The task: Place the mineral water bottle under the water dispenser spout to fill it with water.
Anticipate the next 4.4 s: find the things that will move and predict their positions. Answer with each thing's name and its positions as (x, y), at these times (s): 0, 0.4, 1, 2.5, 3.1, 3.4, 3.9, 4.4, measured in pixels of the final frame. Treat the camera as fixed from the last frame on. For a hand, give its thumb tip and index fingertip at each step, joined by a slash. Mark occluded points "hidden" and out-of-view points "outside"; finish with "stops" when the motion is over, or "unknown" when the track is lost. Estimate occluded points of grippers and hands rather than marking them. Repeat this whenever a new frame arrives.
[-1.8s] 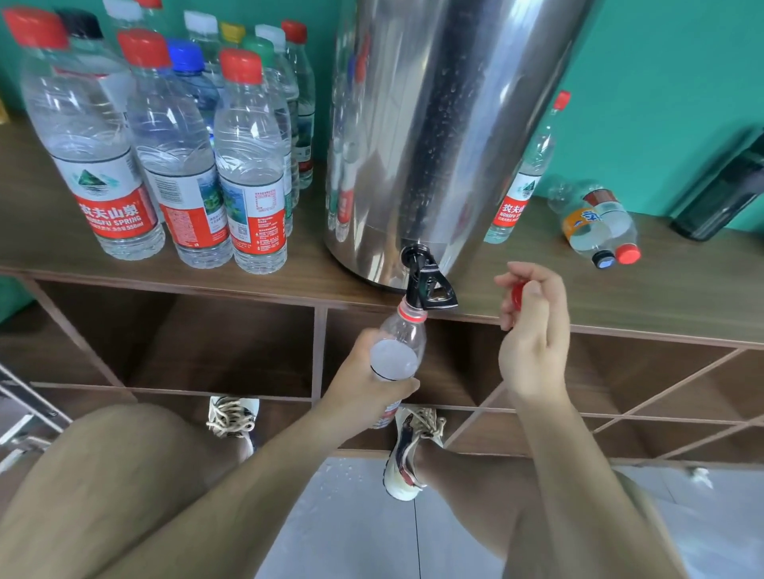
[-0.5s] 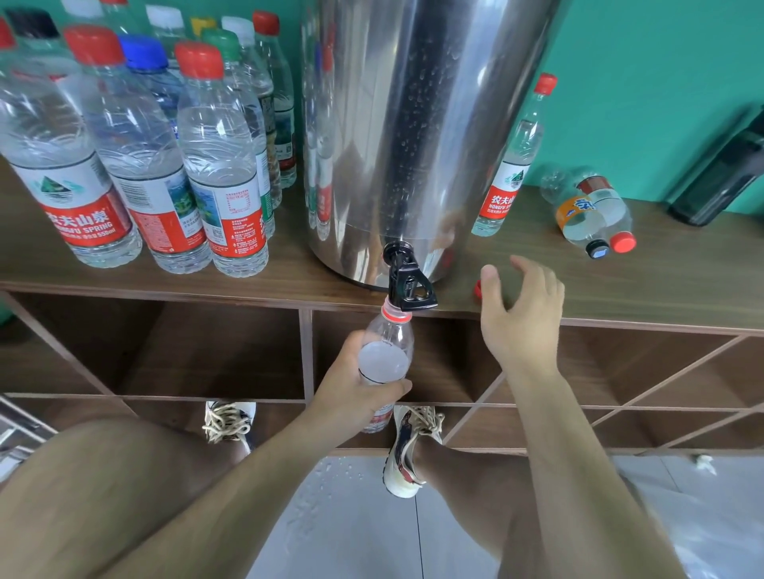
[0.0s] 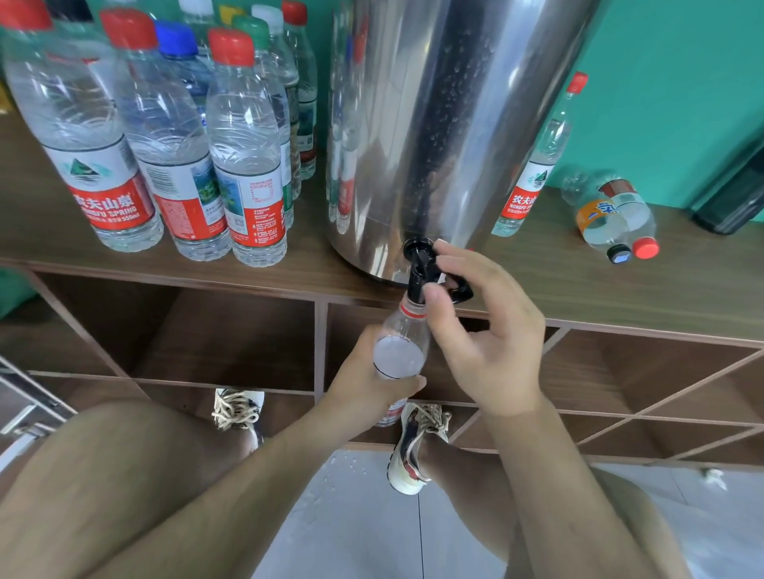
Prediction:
left hand: (429, 381)/(404, 331) (419, 384)/(394, 335) stops
right hand: (439, 284)/(444, 265) (473, 290)/(457, 272) (461, 293)/(452, 273) (460, 299)/(454, 277) stops

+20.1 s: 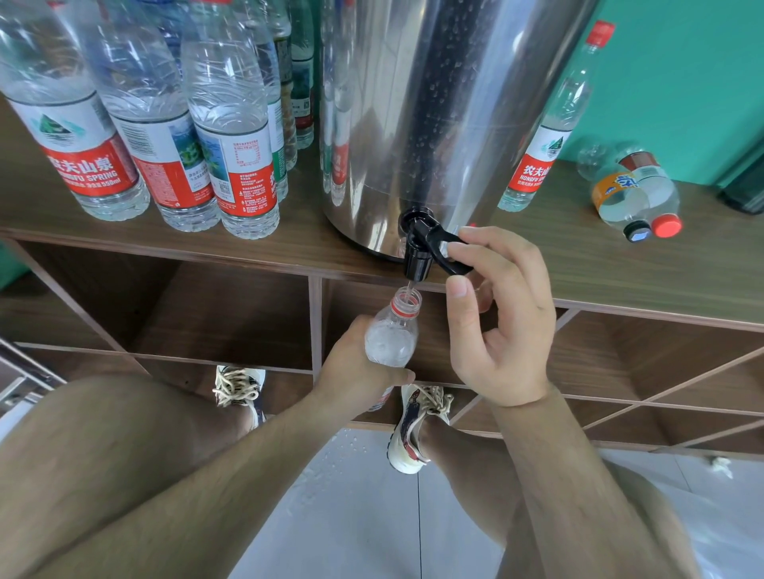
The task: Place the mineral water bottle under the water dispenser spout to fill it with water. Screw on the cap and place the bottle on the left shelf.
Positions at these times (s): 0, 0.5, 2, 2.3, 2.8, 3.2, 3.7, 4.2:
black dispenser tap lever: (448, 249) (448, 251) (444, 252) (444, 252) (444, 251) (444, 250) (444, 250) (444, 228)
right hand: (461, 271)/(452, 249) (463, 274)/(451, 249) (487, 290)/(450, 243) (486, 289)/(449, 244) (487, 287)/(451, 243) (487, 284)/(449, 244) (486, 284)/(448, 242) (471, 223)/(447, 202)

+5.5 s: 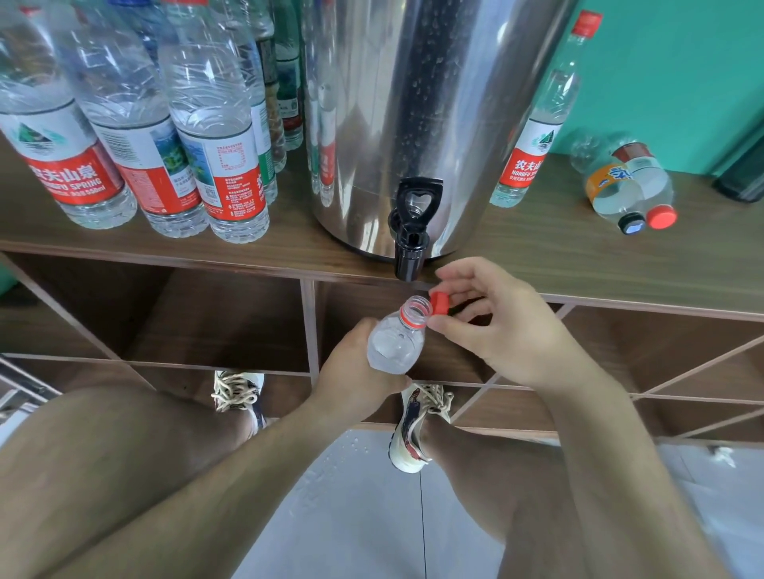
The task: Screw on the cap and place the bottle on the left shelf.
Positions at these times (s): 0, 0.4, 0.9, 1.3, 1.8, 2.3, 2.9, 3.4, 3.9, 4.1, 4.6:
clear water bottle with red and white label: (393, 349) (401, 358) (406, 357) (436, 369) (479, 363) (555, 265) (548, 160) (536, 156) stops
red bottle cap: (439, 303) (438, 320) (446, 321) (488, 333) (539, 303) (714, 154) (610, 59) (594, 48) stops
Fanta bottle with orange label and dark cap: (605, 184) (605, 184) (605, 184) (605, 184) (605, 184) (605, 184) (605, 184) (605, 184) (605, 184) (605, 184) (626, 192)
left hand: (412, 379)/(391, 333) (409, 388)/(395, 344) (412, 395)/(401, 345) (441, 415)/(439, 354) (491, 418)/(472, 365) (614, 312)/(610, 247) (597, 224)/(584, 125) (582, 222)/(574, 145) (604, 270)/(625, 217) (608, 263)/(628, 208) (603, 261)/(637, 201)
right hand: (432, 324)/(438, 282) (441, 337)/(427, 308) (433, 312)/(451, 325) (466, 332)/(503, 334) (511, 275)/(580, 323) (682, 108)/outside (585, 58)/(608, 79) (589, 81)/(615, 19) (632, 253)/(646, 225) (633, 241)/(656, 217) (650, 245)/(656, 238)

